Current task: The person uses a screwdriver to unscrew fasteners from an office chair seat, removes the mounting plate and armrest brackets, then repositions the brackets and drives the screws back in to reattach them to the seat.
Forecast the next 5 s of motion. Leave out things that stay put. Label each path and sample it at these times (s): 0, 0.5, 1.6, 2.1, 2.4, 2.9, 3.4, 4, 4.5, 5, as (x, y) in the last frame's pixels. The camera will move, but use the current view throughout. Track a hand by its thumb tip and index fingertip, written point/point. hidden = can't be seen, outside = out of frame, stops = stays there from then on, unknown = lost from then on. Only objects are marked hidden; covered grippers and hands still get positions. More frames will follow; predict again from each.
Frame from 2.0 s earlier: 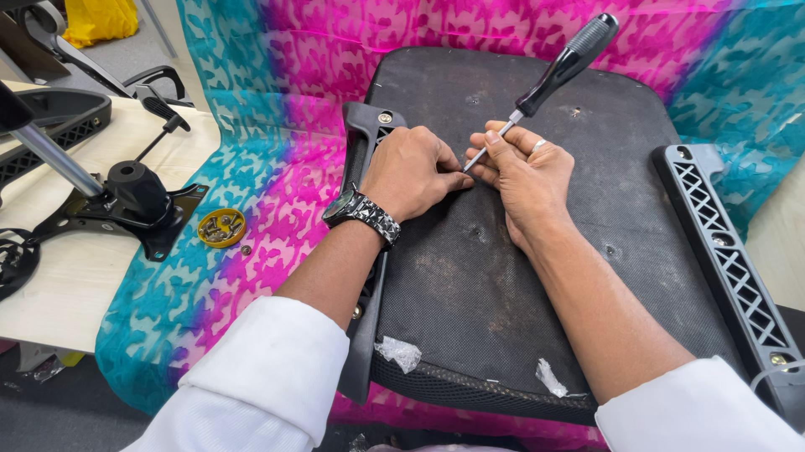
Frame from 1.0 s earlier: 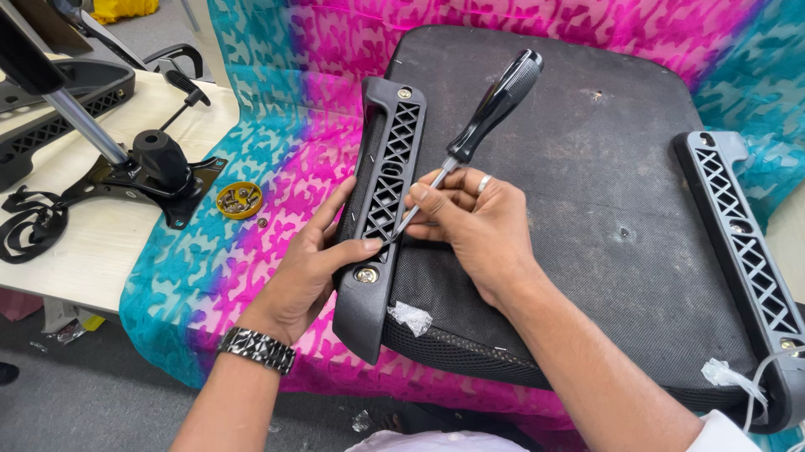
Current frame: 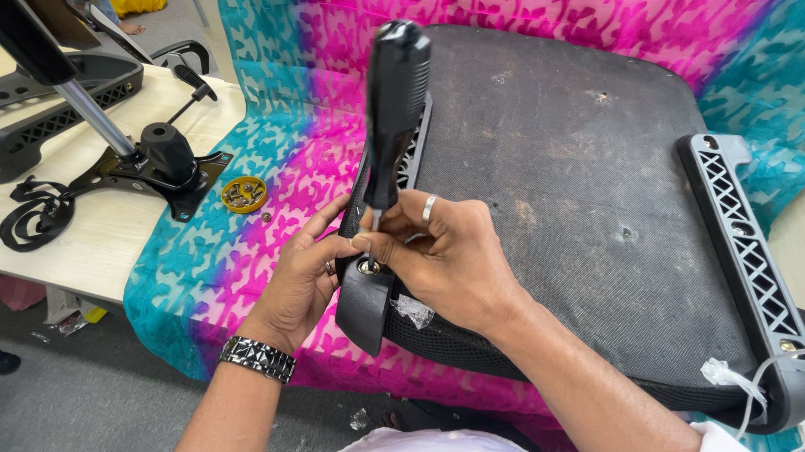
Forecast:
black-handled screwdriver: (387, 153) (367, 166) (354, 159) (359, 162) (354, 167) (360, 164) (345, 162) (353, 158) (356, 146) (369, 147)
left hand: (353, 241)/(350, 197) (353, 237)/(351, 195) (376, 211)/(378, 165) (359, 261)/(347, 166) (403, 304)/(348, 206) (407, 300)/(360, 215) (405, 293)/(360, 212) (403, 290)/(363, 207) (396, 294)/(358, 205) (397, 296)/(346, 202)
right hand: (368, 241)/(371, 233) (365, 248)/(365, 242) (352, 258)/(362, 166) (342, 232)/(354, 152) (337, 226)/(346, 185) (338, 220)/(353, 187) (339, 218)/(332, 175) (337, 229)/(337, 191) (346, 214)/(344, 161) (344, 202)/(344, 164)

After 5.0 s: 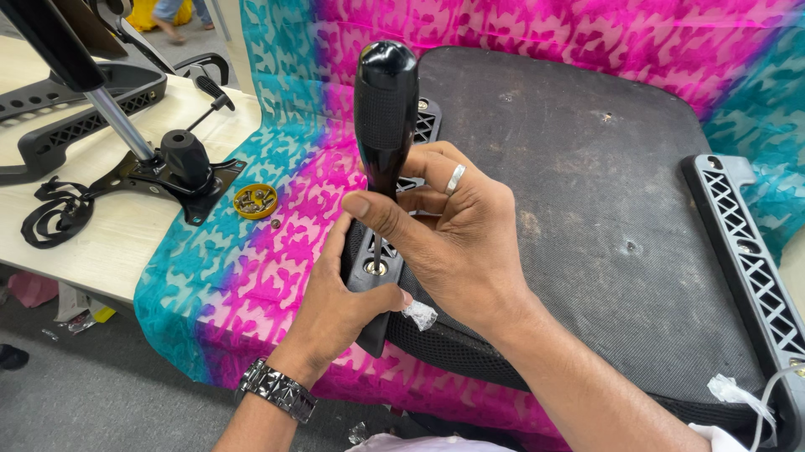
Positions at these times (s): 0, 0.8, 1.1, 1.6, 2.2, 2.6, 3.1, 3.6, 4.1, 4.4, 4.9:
left hand: (404, 301)/(357, 209) (406, 300)/(360, 204) (406, 300)/(359, 208) (407, 301)/(358, 207) (409, 302)/(361, 207) (412, 295)/(357, 210) (415, 266)/(385, 208) (386, 247)/(384, 229) (393, 254)/(390, 242) (393, 255)/(390, 244) (409, 276)/(391, 235)
right hand: (358, 206)/(360, 171) (359, 205)/(373, 161) (362, 203)/(372, 152) (361, 199)/(375, 143) (358, 194)/(383, 141) (364, 197)/(385, 147) (368, 202)/(397, 115) (363, 205)/(374, 138) (356, 208)/(375, 160) (361, 212)/(375, 135) (355, 213)/(370, 162)

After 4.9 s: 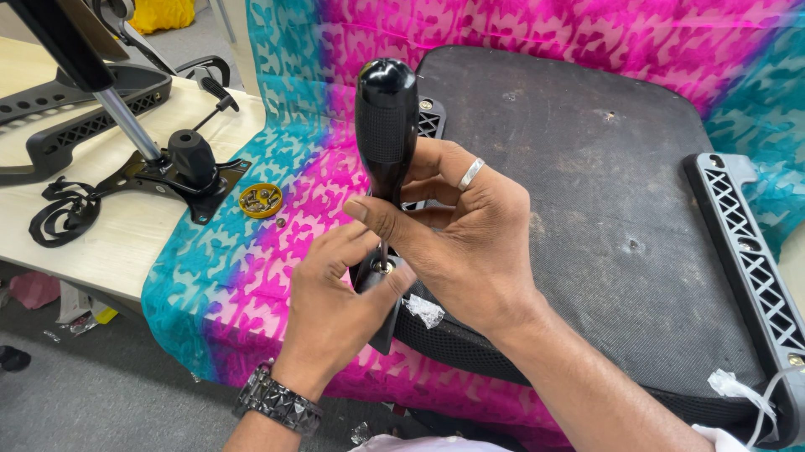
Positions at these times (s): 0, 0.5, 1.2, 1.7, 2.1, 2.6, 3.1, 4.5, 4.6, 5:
black-handled screwdriver: (386, 163) (388, 160) (424, 149) (410, 148) (408, 149) (399, 149) (416, 155) (363, 189) (357, 189) (354, 193)
left hand: (412, 273)/(394, 232) (416, 291)/(357, 217) (412, 289)/(357, 218) (408, 290)/(363, 220) (408, 287)/(361, 217) (410, 289)/(358, 218) (408, 291)/(366, 221) (415, 298)/(349, 224) stops
right hand: (361, 209)/(376, 159) (365, 206)/(373, 157) (389, 193)/(533, 61) (374, 139)/(430, 50) (400, 136)/(439, 41) (387, 127)/(420, 52) (418, 120)/(446, 43) (347, 126)/(367, 64) (345, 138)/(368, 61) (329, 140)/(360, 67)

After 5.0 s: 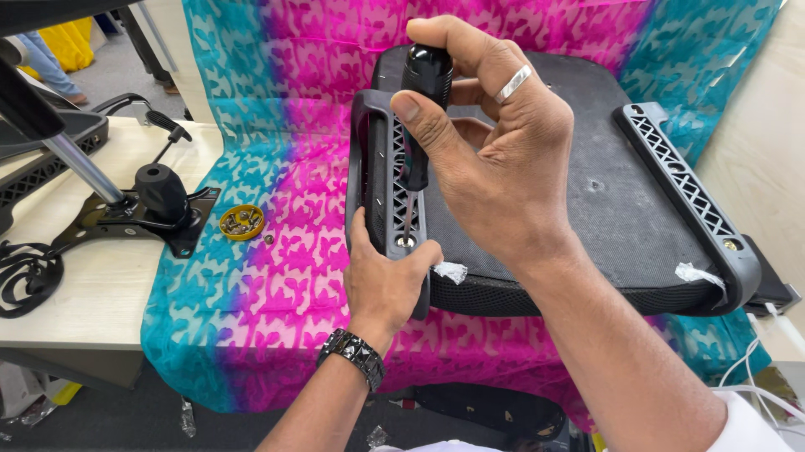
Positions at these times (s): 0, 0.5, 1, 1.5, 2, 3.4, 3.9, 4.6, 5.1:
black-handled screwdriver: (418, 144) (428, 151) (434, 143) (436, 146) (442, 151) (449, 135) (458, 145) (439, 138) (434, 140)
left hand: (437, 255)/(356, 210) (437, 256)/(358, 211) (434, 253)/(357, 211) (435, 252)/(356, 211) (434, 254)/(358, 212) (415, 247)/(368, 222) (390, 220)/(410, 239) (394, 221)/(406, 235) (394, 223)/(399, 246)
right hand: (393, 105)/(417, 42) (400, 116)/(429, 50) (424, 102)/(446, 43) (422, 107)/(451, 44) (429, 110)/(457, 51) (438, 95)/(491, 23) (453, 103)/(503, 32) (425, 105)/(479, 40) (417, 109)/(464, 43)

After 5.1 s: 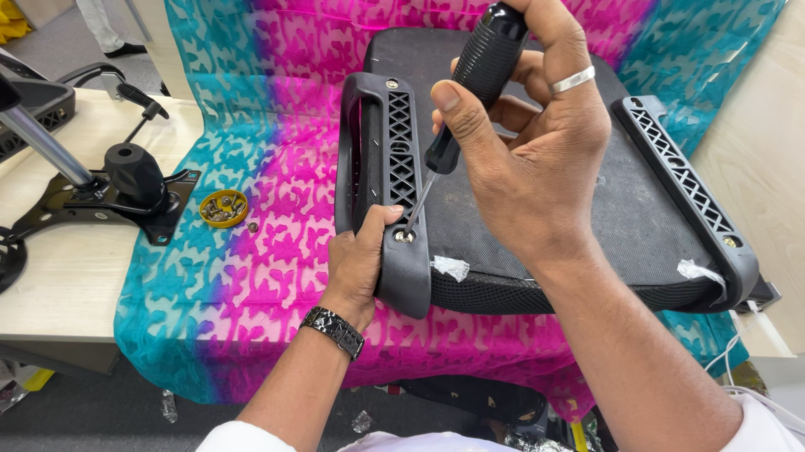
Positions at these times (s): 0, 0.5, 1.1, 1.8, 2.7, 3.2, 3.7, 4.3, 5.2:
black-handled screwdriver: (454, 126) (445, 128) (446, 128) (432, 123) (443, 124) (456, 127) (449, 126) (459, 130) (437, 131)
right hand: (437, 89)/(497, 14) (439, 76)/(472, 12) (444, 71)/(476, 12) (434, 62)/(449, 0) (435, 49)/outside (456, 58)/outside (461, 65)/(471, 3) (496, 70)/(497, 15) (427, 77)/(454, 15)

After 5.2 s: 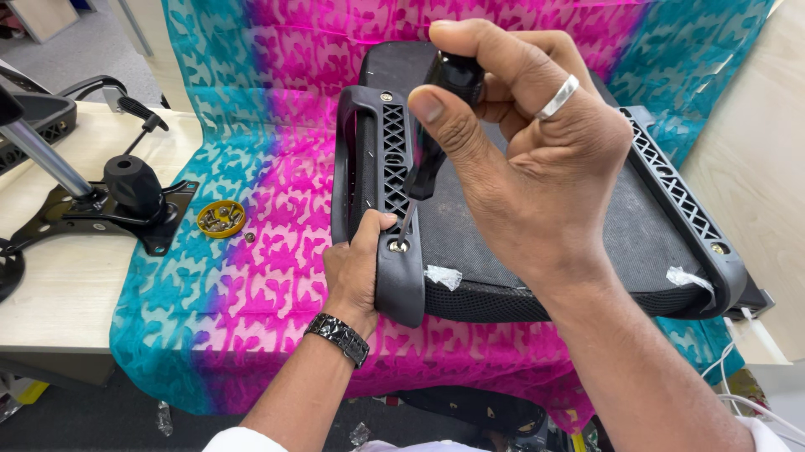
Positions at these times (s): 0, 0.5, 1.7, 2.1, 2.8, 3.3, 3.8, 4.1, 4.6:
black-handled screwdriver: (430, 151) (433, 152) (435, 148) (437, 143) (451, 142) stops
right hand: (420, 99)/(445, 42) (417, 101)/(453, 52) (449, 78)/(466, 51) (438, 88)/(469, 31) (458, 86)/(487, 27) (466, 90)/(496, 22) (483, 73)/(495, 20) (462, 79)/(483, 18) (457, 79)/(484, 17)

